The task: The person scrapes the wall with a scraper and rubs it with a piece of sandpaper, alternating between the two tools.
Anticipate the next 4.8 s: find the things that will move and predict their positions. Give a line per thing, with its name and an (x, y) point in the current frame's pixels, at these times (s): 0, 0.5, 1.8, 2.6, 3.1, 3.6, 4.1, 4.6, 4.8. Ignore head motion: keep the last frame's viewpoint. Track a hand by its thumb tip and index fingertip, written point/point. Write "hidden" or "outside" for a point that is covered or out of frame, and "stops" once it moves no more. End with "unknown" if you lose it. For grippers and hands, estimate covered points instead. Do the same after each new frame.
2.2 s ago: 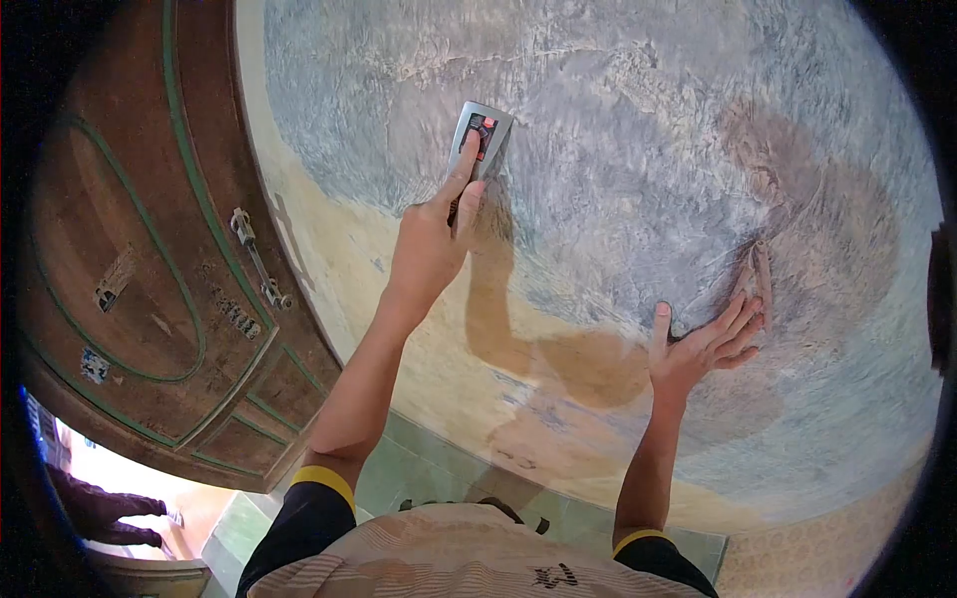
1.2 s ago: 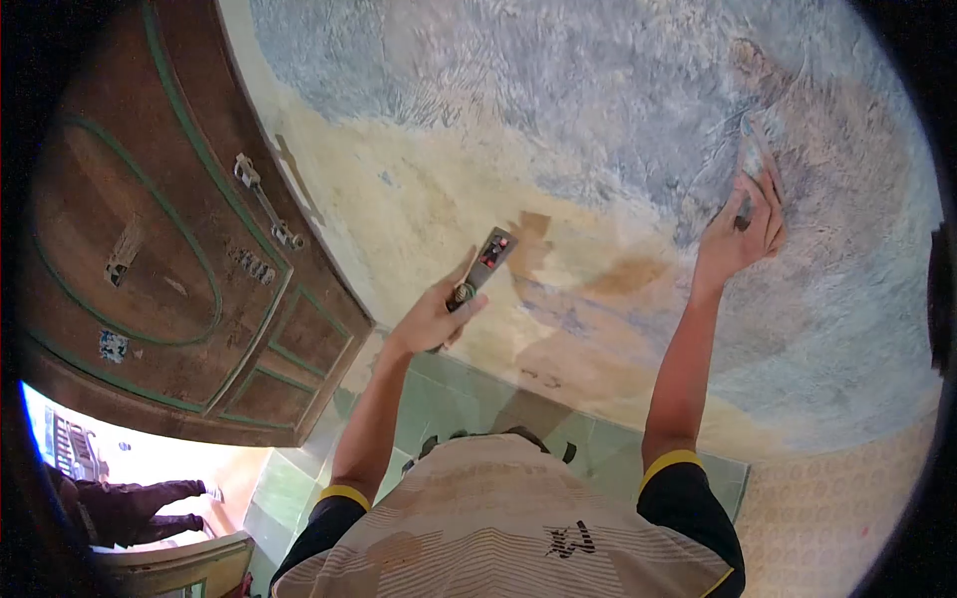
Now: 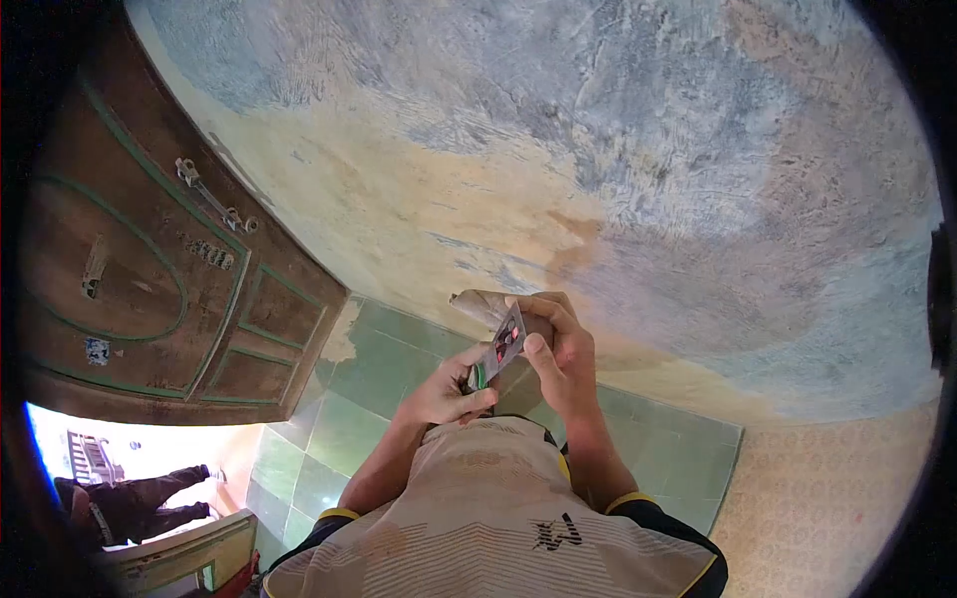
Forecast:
metal scraper with green and black handle: (495, 357) (512, 354) (361, 254) (319, 67) (295, 63) (290, 70) (286, 65) (282, 68) (282, 59)
folded piece of sandpaper: (487, 306) (501, 308) (335, 263) (268, 188) (284, 86) (278, 96) (275, 88) (276, 88) (274, 77)
left hand: (495, 396)/(507, 349) (516, 397)/(519, 349) (344, 255)/(367, 255) (283, 197)/(280, 154) (273, 82)/(290, 21) (296, 70)/(300, 7) (295, 65)/(295, 2) (293, 70)/(292, 3) (287, 57)/outside
right hand: (524, 336)/(515, 304) (545, 337)/(533, 307) (394, 299)/(395, 260) (327, 109)/(338, 69) (301, 102)/(327, 54) (285, 104)/(317, 60) (279, 97)/(314, 57) (271, 94)/(313, 52) (272, 87)/(314, 48)

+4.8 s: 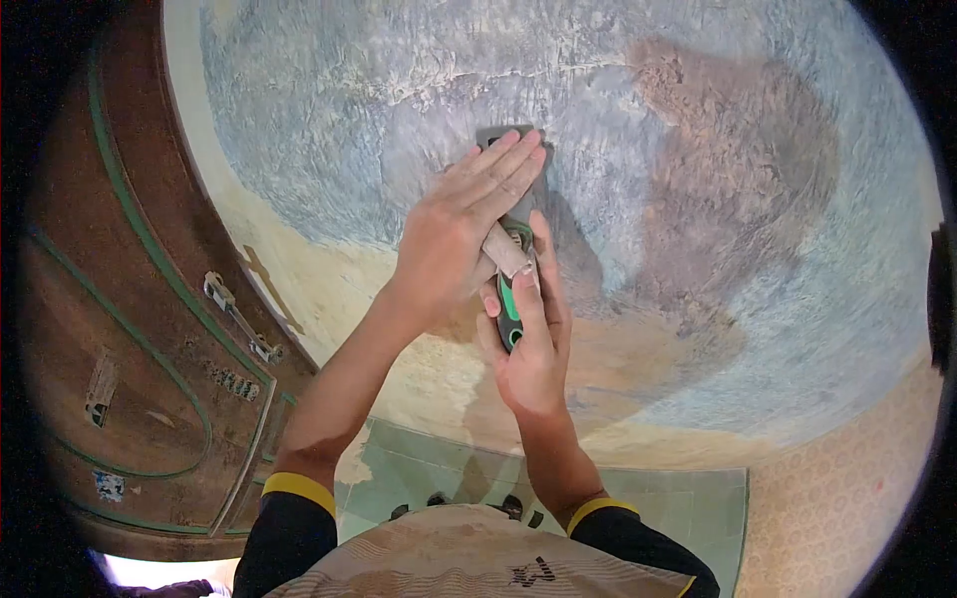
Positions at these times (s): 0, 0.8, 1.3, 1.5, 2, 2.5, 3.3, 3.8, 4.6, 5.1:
metal scraper with green and black handle: (514, 233) (517, 298) (528, 302) (527, 298) (530, 303) (535, 313) (526, 301) stops
folded piece of sandpaper: (504, 253) (500, 336) (519, 331) (522, 325) (520, 328) (527, 341) (526, 331) (516, 325) (521, 317) (522, 319)
left hand: (505, 226)/(544, 153) (514, 309)/(527, 250) (556, 352)/(521, 252) (557, 324)/(519, 249) (536, 308)/(523, 256) (531, 315)/(526, 263) (529, 313)/(523, 252) (514, 307)/(517, 244) (525, 294)/(522, 239) (520, 295)/(522, 239)
right hand: (525, 274)/(534, 224) (528, 326)/(532, 287) (541, 327)/(536, 286) (543, 325)/(531, 289) (547, 327)/(538, 290) (550, 333)/(542, 299) (543, 323)/(529, 295) (539, 325)/(524, 293) (545, 317)/(524, 288) (540, 323)/(519, 295)

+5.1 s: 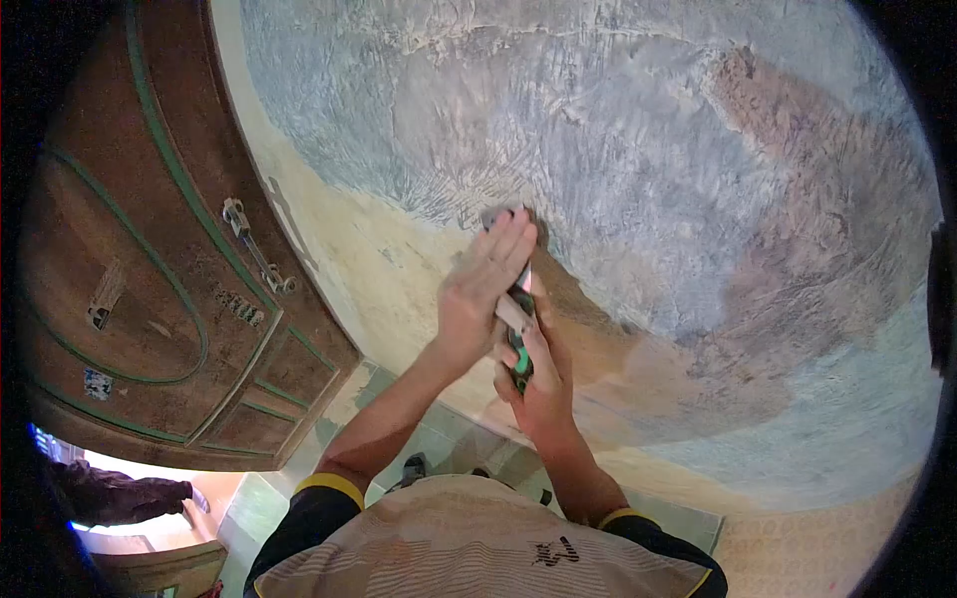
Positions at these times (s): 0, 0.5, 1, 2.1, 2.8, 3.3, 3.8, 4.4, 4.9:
metal scraper with green and black handle: (519, 293) (516, 303) (503, 304) (473, 283) (480, 295) (496, 304) (467, 264) (507, 308) (466, 253)
folded piece of sandpaper: (511, 314) (510, 322) (496, 320) (465, 308) (472, 315) (486, 323) (460, 285) (492, 335) (462, 285)
left hand: (518, 286)/(531, 225) (512, 297)/(530, 234) (502, 305)/(500, 244) (498, 304)/(468, 227) (489, 298)/(480, 233) (495, 299)/(492, 243) (482, 279)/(458, 208) (501, 313)/(500, 253) (463, 268)/(453, 200)
right hand: (530, 324)/(518, 286) (522, 335)/(510, 301) (518, 330)/(513, 292) (488, 312)/(483, 276) (492, 326)/(495, 290) (493, 321)/(492, 289) (479, 297)/(473, 263) (521, 332)/(508, 306) (486, 284)/(486, 244)

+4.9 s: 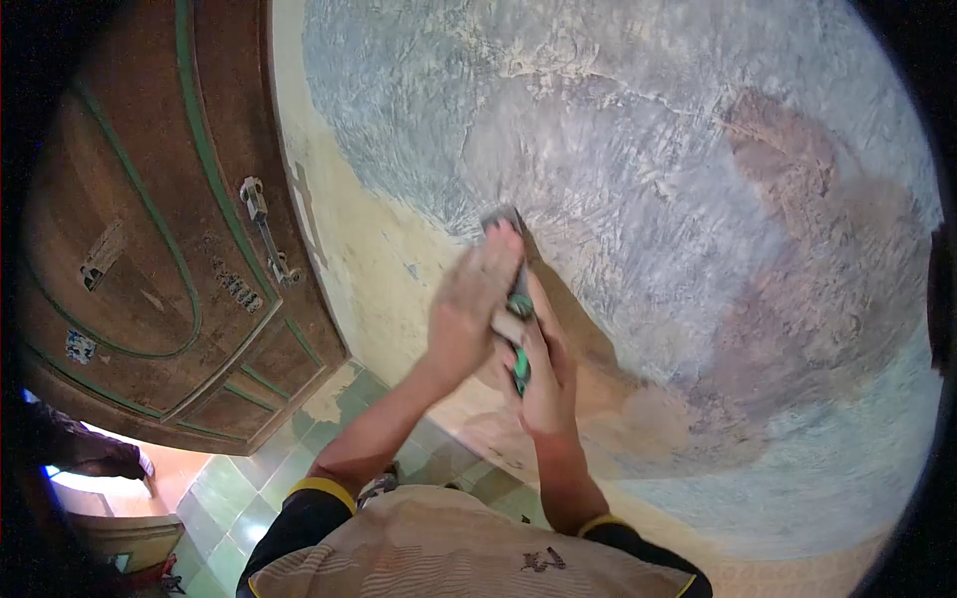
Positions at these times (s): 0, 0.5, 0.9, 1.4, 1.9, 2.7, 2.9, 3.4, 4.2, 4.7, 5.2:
metal scraper with green and black handle: (516, 295) (508, 275) (530, 301) (503, 303) (525, 365) (546, 469) (552, 466) (583, 492) (599, 437) (574, 394) (581, 403)
folded piece of sandpaper: (507, 326) (503, 303) (514, 345) (483, 341) (497, 386) (545, 348) (553, 430) (541, 484) (563, 403) (533, 366) (534, 368)
left hand: (506, 307)/(515, 239) (496, 304)/(498, 222) (494, 343)/(513, 264) (493, 333)/(485, 255) (488, 373)/(515, 323) (519, 345)/(548, 283) (546, 420)/(566, 377) (559, 488)/(556, 477) (594, 399)/(588, 422) (565, 349)/(569, 383) (570, 350)/(577, 366)
right hand: (533, 330)/(534, 287) (538, 299)/(514, 264) (580, 315)/(543, 289) (516, 333)/(508, 299) (538, 392)/(519, 383) (550, 488)/(547, 470) (557, 487)/(548, 477) (592, 510)/(581, 508) (600, 481)/(617, 437) (576, 435)/(586, 402) (586, 442)/(594, 402)

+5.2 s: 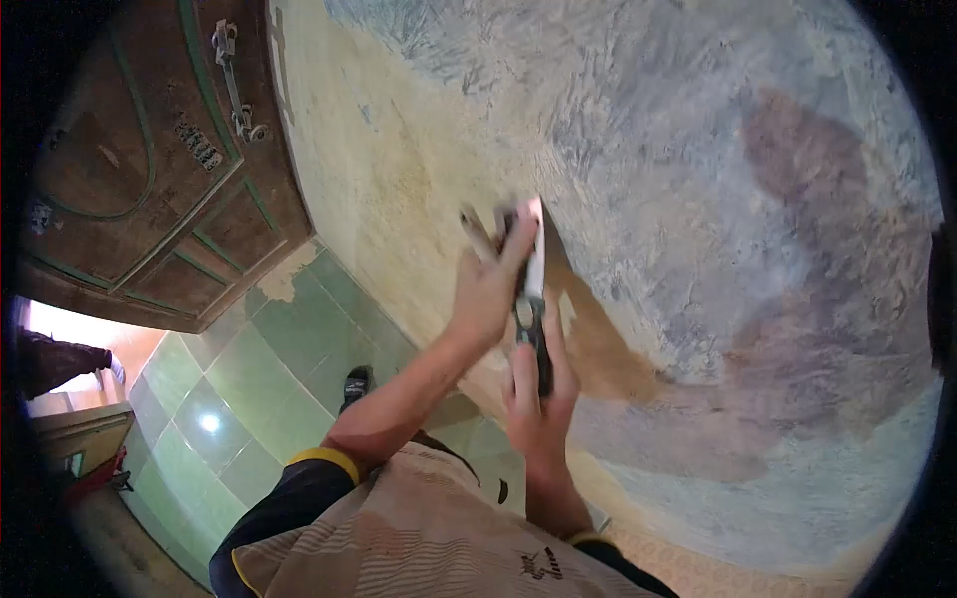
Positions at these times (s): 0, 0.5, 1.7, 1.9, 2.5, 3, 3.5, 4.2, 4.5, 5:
metal scraper with green and black handle: (529, 295) (529, 313) (490, 360) (486, 398) (481, 438) (525, 459) (700, 537) hidden hidden hidden
folded piece of sandpaper: (477, 235) (487, 257) (482, 298) (483, 358) (473, 400) (516, 420) (610, 523) hidden hidden hidden
left hand: (527, 220)/(534, 248) (536, 239)/(539, 269) (519, 317)/(508, 318) (507, 371)/(492, 385) (486, 419)/(464, 427) (529, 434)/(509, 447) (639, 520)/(633, 518) unknown
right hand: (524, 348)/(546, 298) (523, 365)/(545, 316) (471, 391)/(485, 362) (467, 422)/(465, 421) (478, 461)/(488, 454) (516, 487)/(535, 465) (666, 555)/(703, 545) unknown

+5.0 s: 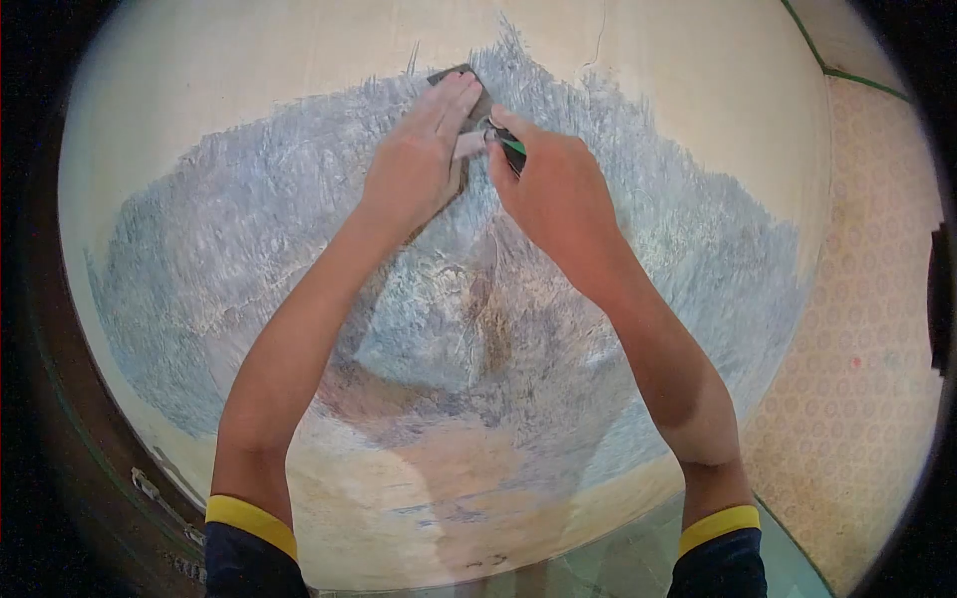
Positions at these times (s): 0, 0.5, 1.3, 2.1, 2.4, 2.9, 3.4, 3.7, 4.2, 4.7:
metal scraper with green and black handle: (484, 123) (478, 111) (473, 112) (467, 104) (462, 99) (459, 113) (466, 114) (458, 111) (451, 97) (449, 101)
folded piece of sandpaper: (471, 144) (461, 128) (455, 128) (448, 117) (443, 111) (445, 129) (449, 129) (438, 127) (436, 103) (430, 111)
left hand: (468, 140)/(482, 86) (448, 128)/(477, 75) (440, 132)/(471, 82) (435, 114)/(472, 71) (436, 109)/(464, 69) (432, 125)/(463, 80) (438, 130)/(466, 79) (435, 126)/(458, 78) (432, 111)/(452, 71) (430, 110)/(452, 69)
right hand: (498, 152)/(507, 122) (485, 137)/(495, 112) (478, 150)/(492, 122) (470, 133)/(484, 108) (464, 127)/(475, 108) (460, 143)/(473, 126) (474, 145)/(485, 123) (461, 139)/(473, 114) (456, 132)/(465, 111) (456, 130)/(463, 114)

